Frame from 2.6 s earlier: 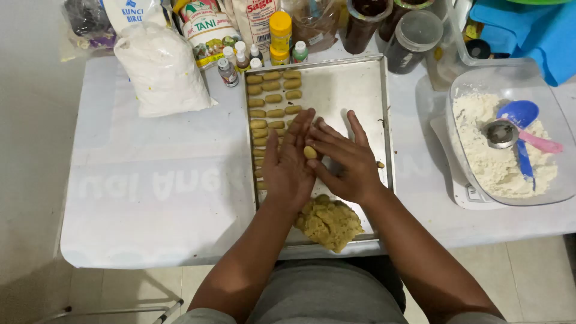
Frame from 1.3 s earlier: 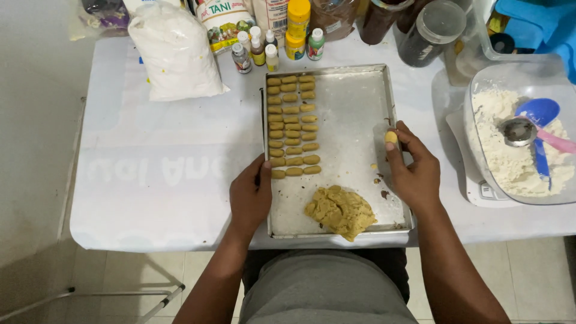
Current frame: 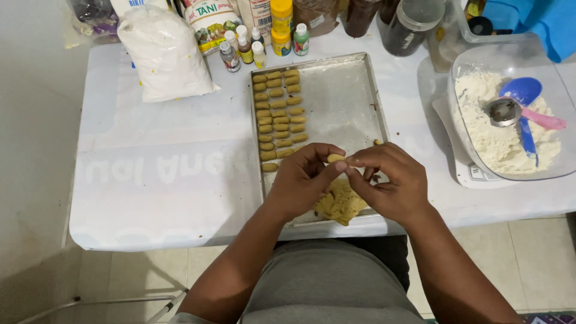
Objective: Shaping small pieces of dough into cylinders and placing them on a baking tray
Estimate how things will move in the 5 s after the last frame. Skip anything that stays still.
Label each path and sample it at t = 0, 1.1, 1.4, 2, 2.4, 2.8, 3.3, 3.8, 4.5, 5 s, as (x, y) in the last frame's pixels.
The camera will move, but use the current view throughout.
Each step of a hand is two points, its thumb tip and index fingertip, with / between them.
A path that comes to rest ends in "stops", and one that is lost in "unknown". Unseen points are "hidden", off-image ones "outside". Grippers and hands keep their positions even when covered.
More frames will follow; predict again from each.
small yellow dough piece: (336, 158) (302, 185) (292, 193) (308, 196) hidden hidden hidden hidden hidden (287, 177)
left hand: (339, 168)/(339, 157) (260, 143)/(301, 116) (240, 151)/(290, 122) (265, 159)/(325, 134) (237, 158)/(286, 123) (233, 153)/(282, 117) (233, 161)/(299, 124) (233, 152)/(287, 116) (244, 153)/(303, 121) (242, 152)/(297, 121)
right hand: (347, 167)/(349, 165) (286, 229)/(276, 180) (304, 218)/(291, 189) (315, 201)/(297, 172) (304, 241)/(279, 201) (292, 254)/(268, 222) (285, 200)/(274, 164) (291, 241)/(276, 211) (300, 250)/(275, 216) (310, 228)/(290, 175)

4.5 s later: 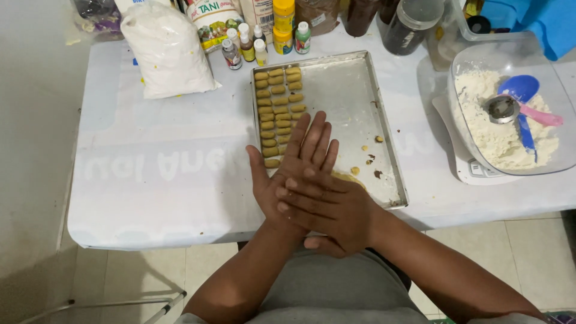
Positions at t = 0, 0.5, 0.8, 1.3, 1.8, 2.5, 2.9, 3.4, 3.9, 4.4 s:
small yellow dough piece: hidden (292, 169) (286, 168) (294, 159) (311, 144) (314, 74) (311, 73) (309, 74) (314, 70) (314, 70)
left hand: (249, 146)/(307, 114) (247, 145)/(301, 114) (242, 149)/(293, 114) (245, 145)/(291, 110) (229, 154)/(270, 110) (237, 135)/(246, 129) (234, 135)/(244, 129) (233, 136)/(242, 129) (235, 134)/(245, 131) (225, 135)/(240, 133)
right hand: (305, 242)/(280, 208) (315, 219)/(294, 167) (310, 213)/(289, 169) (324, 177)/(312, 141) (314, 154)/(315, 138) (316, 81)/(316, 69) (316, 80)/(314, 69) (311, 79)/(317, 74) (331, 125)/(325, 118) (375, 208)/(363, 178)

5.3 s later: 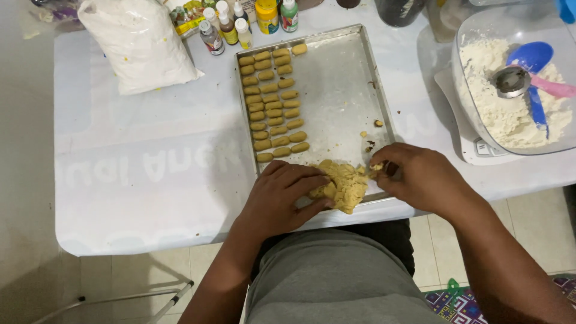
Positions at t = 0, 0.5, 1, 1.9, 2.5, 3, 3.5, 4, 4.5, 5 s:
small yellow dough piece: (377, 167) (371, 179) (361, 161) hidden hidden hidden hidden (310, 172) (307, 164) (304, 157)
left hand: (329, 197)/(329, 180) (325, 192)/(326, 181) (329, 171)/(329, 143) (280, 133)/(323, 125) (249, 144)/(303, 115) (251, 139)/(304, 110) (253, 145)/(306, 118) (254, 141)/(309, 119) (261, 133)/(316, 109) (262, 133)/(314, 106)
right hand: (380, 181)/(374, 164) (373, 184)/(364, 176) (360, 168)/(350, 150) (310, 201)/(302, 160) (319, 219)/(295, 189) (312, 236)/(295, 197) (329, 200)/(307, 168) (326, 191)/(310, 157) (323, 207)/(310, 165) (332, 187)/(320, 143)

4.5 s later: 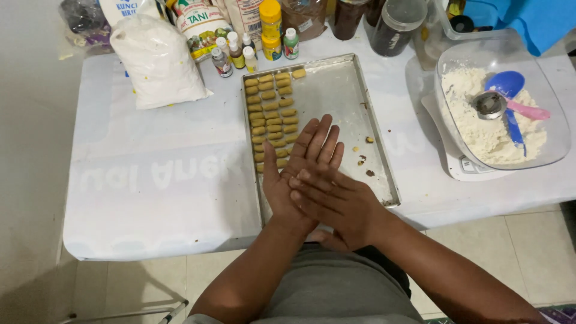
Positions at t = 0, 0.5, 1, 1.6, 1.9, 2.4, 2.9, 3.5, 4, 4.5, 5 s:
small yellow dough piece: (306, 166) (304, 159) (300, 166) (312, 109) (303, 87) (298, 83) stops
left hand: (266, 140)/(315, 120) (267, 139)/(313, 117) (261, 139)/(306, 112) (197, 147)/(232, 106) (202, 149)/(227, 122) (208, 145)/(233, 125) (208, 143)/(232, 123) (203, 146)/(231, 123) stops
right hand: (320, 208)/(309, 169) (329, 190)/(318, 150) (326, 176)/(309, 151) (316, 118)/(315, 105) (308, 95)/(307, 83) (303, 89)/(302, 75) (321, 91)/(305, 83) (329, 179)/(310, 176) (336, 187)/(318, 182) (338, 188)/(325, 179) (340, 185)/(337, 182)

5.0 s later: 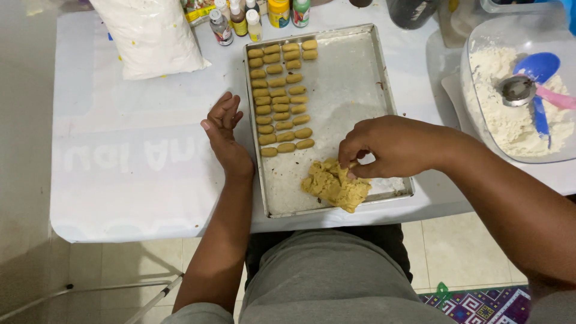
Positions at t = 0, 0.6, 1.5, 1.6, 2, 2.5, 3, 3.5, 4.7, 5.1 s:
small yellow dough piece: (353, 165) (349, 152) (345, 133) (344, 128) hidden hidden hidden hidden (293, 121) (301, 124)
left hand: (201, 125)/(232, 103) (201, 124)/(234, 106) (196, 119)/(224, 102) (217, 109)/(233, 99) (270, 81)/(311, 67) (224, 91)/(265, 57) (259, 105)/(298, 65) (218, 104)/(267, 66) (227, 110)/(274, 68) (240, 103)/(290, 67)
right hand: (352, 176)/(349, 172) (345, 154)/(339, 152) (349, 134)/(338, 125) (349, 134)/(337, 118) (295, 118)/(296, 105) (293, 159)/(267, 120) (286, 151)/(272, 100) (287, 197)/(269, 143) (301, 153)/(289, 110) (303, 144)/(298, 112)

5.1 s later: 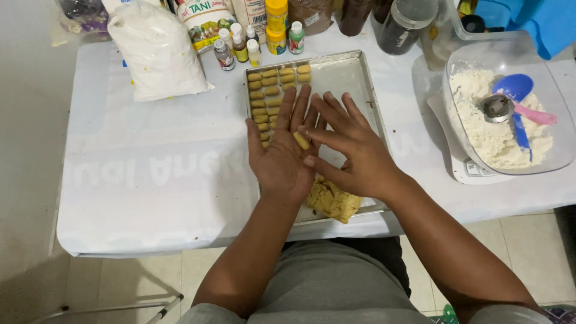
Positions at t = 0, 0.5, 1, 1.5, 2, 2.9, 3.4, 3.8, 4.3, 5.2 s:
small yellow dough piece: (301, 140) (310, 157) (298, 155) (314, 97) (303, 87) (306, 82) stops
left hand: (245, 122)/(291, 90) (272, 119)/(320, 104) (248, 135)/(285, 98) (197, 133)/(216, 102) (197, 140)/(203, 108) (200, 137)/(208, 109) (196, 134)/(212, 109) stops
right hand: (304, 159)/(298, 130) (311, 170)/(304, 134) (304, 161)/(302, 147) (320, 105)/(319, 95) (309, 93)/(308, 85) (333, 177)/(323, 171) (334, 190)/(324, 176) (338, 203)/(332, 178) (339, 205)/(336, 188) (351, 197)/(342, 186)

